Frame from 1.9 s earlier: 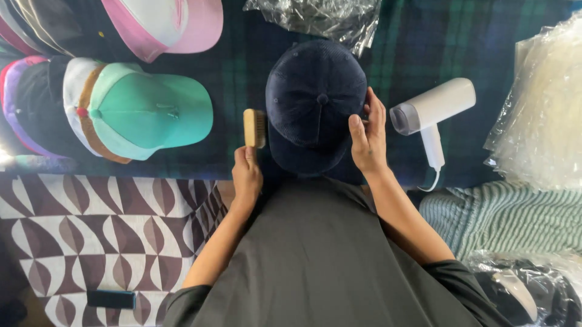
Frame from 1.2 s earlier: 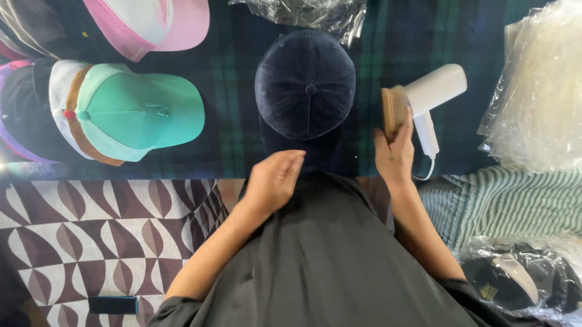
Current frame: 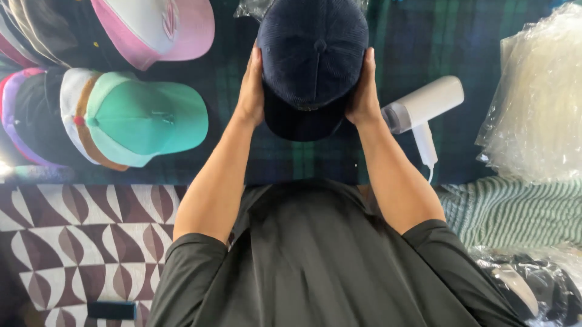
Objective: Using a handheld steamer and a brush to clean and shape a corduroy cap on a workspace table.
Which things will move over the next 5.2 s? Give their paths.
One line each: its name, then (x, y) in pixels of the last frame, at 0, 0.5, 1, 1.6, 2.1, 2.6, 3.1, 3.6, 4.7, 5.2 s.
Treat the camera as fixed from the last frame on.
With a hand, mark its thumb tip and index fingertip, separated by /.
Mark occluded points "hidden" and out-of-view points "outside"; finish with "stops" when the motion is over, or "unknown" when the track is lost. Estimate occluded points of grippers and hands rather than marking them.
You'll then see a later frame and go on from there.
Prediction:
navy corduroy cap: (312, 64) (306, 67) (304, 70) (328, 72) (294, 141) (313, 146) (319, 156) (326, 172) (336, 169) (330, 151)
wooden brush: hidden hidden (364, 112) (366, 122) (367, 129) (405, 177) (329, 164) (310, 158) (311, 178) (311, 188)
white cardboard cap insert: hidden hidden hidden hidden (279, 151) (307, 157) (310, 169) (312, 179) hidden (315, 159)
left hand: (256, 59)/(265, 38) (254, 61)/(263, 50) (264, 116)/(263, 106) (288, 168)/(300, 135) (239, 164)/(238, 156) (272, 174)/(266, 168) (291, 168)/(291, 148) (289, 184)/(294, 161) (294, 188)/(300, 169) (279, 155)/(287, 146)
right hand: (369, 56)/(337, 48) (363, 65)/(344, 56) (340, 113)/(341, 104) (381, 134)/(376, 113) (369, 156)/(374, 142) (418, 211)/(420, 189) (345, 187)/(348, 171) (329, 179)/(328, 167) (339, 181)/(338, 171) (336, 194)/(334, 183)

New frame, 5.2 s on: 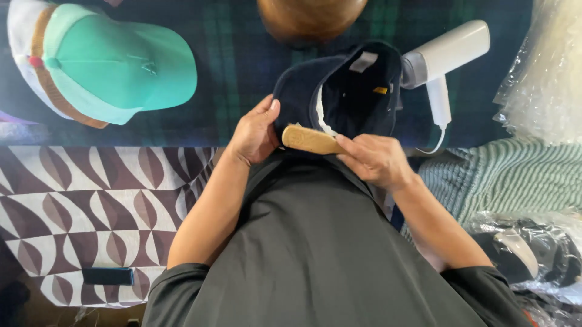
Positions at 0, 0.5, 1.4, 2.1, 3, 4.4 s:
navy corduroy cap: (338, 100) (341, 91) (332, 88) (335, 87) (330, 82) (288, 104)
wooden brush: (316, 142) (325, 100) (372, 116) (363, 112) (374, 107) (381, 81)
white cardboard cap insert: (321, 111) (324, 119) (324, 101) (321, 100) (321, 102) (276, 106)
left hand: (280, 105)/(289, 95) (279, 88)/(289, 77) (276, 119)/(281, 103) (277, 124)/(280, 108) (273, 111)/(275, 95) (220, 118)/(225, 111)
right hand: (344, 148)/(343, 134) (346, 136)/(343, 121) (369, 146)/(371, 139) (359, 146)/(358, 135) (372, 147)/(368, 133) (379, 109)/(384, 105)

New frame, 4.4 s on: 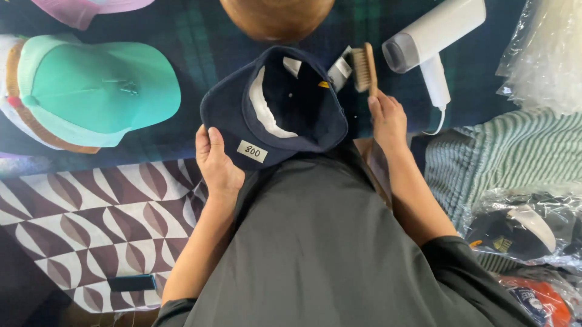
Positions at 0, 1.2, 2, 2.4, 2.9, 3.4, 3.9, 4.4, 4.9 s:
navy corduroy cap: (276, 107) (277, 117) (253, 117) (206, 136) (205, 172) (261, 116) (272, 101) (267, 123) (279, 87)
wooden brush: (367, 74) (346, 66) (346, 66) (346, 66) (346, 66) (346, 66) (346, 66) (364, 76) (376, 82)
round wooden hat block: (276, 11) (276, 11) (276, 11) (276, 11) (276, 11) outside outside (273, 6) (273, 6)
white cardboard cap insert: (264, 111) (263, 115) (246, 104) (308, 114) (257, 58) (226, 38) (241, 26) (255, 35) (255, 35)
left hand: (208, 131)/(212, 123) (222, 138)/(225, 131) (198, 141)/(200, 135) (148, 158)/(148, 148) (157, 170)/(156, 156) (256, 67)/(263, 63) (262, 52)/(266, 46) (241, 81)/(242, 73) (204, 98)/(212, 89)
right hand: (372, 99)/(379, 93) (281, 93)/(281, 91) (320, 95)/(318, 81) (353, 84)/(341, 81) (304, 52)/(318, 32) (292, 49)/(319, 1) (293, 37)/outside (321, 63)/(356, 13) (384, 123)/(390, 110)

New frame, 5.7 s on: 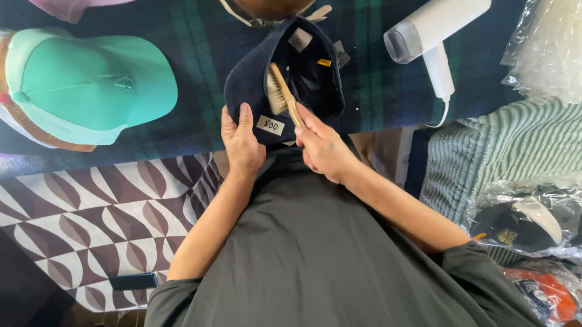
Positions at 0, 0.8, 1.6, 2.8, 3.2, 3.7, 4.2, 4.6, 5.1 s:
navy corduroy cap: (284, 82) (284, 79) (293, 82) (295, 76) (288, 84) (292, 75) (289, 75) (288, 87) (304, 78)
wooden brush: (284, 95) (311, 109) (332, 97) (307, 94) (307, 109) (310, 96) (343, 104) (401, 95) (407, 23)
left hand: (241, 108)/(241, 101) (246, 118)/(245, 112) (247, 119)/(245, 110) (246, 109)/(250, 110) (237, 107)/(242, 108) (234, 103)/(241, 106) (238, 93)/(237, 88) (246, 61)/(241, 50) (297, 27)/(298, 2)
right hand: (305, 127)/(299, 103) (335, 141)/(328, 124) (344, 137)/(342, 110) (320, 120)/(312, 95) (329, 132)/(319, 116) (339, 137)/(332, 119) (356, 141)/(352, 115) (404, 129)/(409, 112) (362, 55)/(389, 39)

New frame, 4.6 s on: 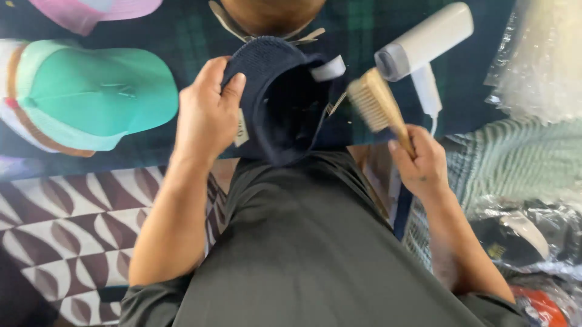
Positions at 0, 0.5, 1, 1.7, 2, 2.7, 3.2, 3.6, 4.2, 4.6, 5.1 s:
navy corduroy cap: (277, 98) (292, 90) (283, 73) (306, 71) (298, 68) (317, 66) (317, 59) (306, 65) (304, 70) (298, 66) (294, 65)
wooden brush: (382, 107) (379, 34) (425, 29) (295, 129) (290, 112) (327, 83) (329, 83) (334, 83) (313, 106) (324, 91) (291, 132)
left hand: (238, 74)/(234, 64) (284, 45)/(286, 23) (251, 76)/(258, 70) (281, 87)/(279, 82) (272, 85)/(272, 83) (292, 56)/(295, 60) (290, 66)/(287, 48) (277, 87)/(269, 57) (283, 81)/(276, 65) (273, 80)/(269, 64) (263, 87)/(252, 85)
right hand: (389, 140)/(393, 124) (347, 71)/(371, 57) (406, 54)/(398, 64) (320, 148)/(311, 124) (310, 136)/(303, 113) (364, 95)/(345, 92) (366, 115)/(350, 100) (368, 115)/(361, 95) (346, 130)/(331, 120) (352, 128)/(341, 118) (311, 147)/(307, 127)

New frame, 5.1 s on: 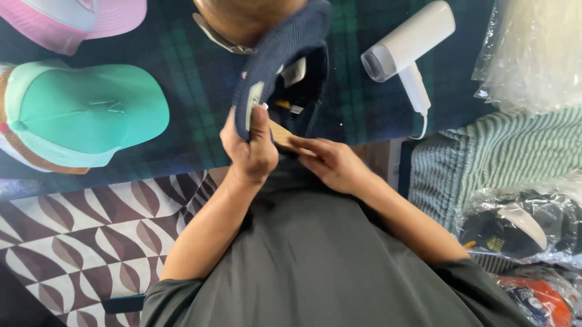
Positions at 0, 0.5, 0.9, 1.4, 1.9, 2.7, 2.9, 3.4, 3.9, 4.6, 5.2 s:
navy corduroy cap: (284, 73) (276, 74) (292, 77) (284, 72) (271, 60) (293, 73) (288, 70) (280, 75) (284, 75) (293, 116) (295, 112)
wooden brush: (284, 138) (286, 111) (298, 110) (320, 108) (339, 110) (307, 89) (303, 132) (314, 88) (286, 121) (292, 84) (292, 99)
left hand: (254, 96)/(244, 95) (261, 115)/(246, 102) (273, 119)/(260, 100) (259, 105)/(244, 79) (246, 70)/(241, 46) (269, 60)/(272, 51) (255, 51)/(259, 43) (255, 110)/(242, 94) (252, 103)/(243, 93) (276, 128)/(270, 110) (271, 128)/(262, 112)
right hand: (304, 153)/(299, 133) (305, 142)/(299, 123) (313, 136)/(308, 112) (332, 142)/(329, 121) (374, 137)/(362, 119) (341, 111)/(327, 98) (338, 140)/(325, 124) (333, 132)/(331, 106) (310, 149)/(310, 129) (314, 123)/(312, 104) (319, 130)/(320, 109)

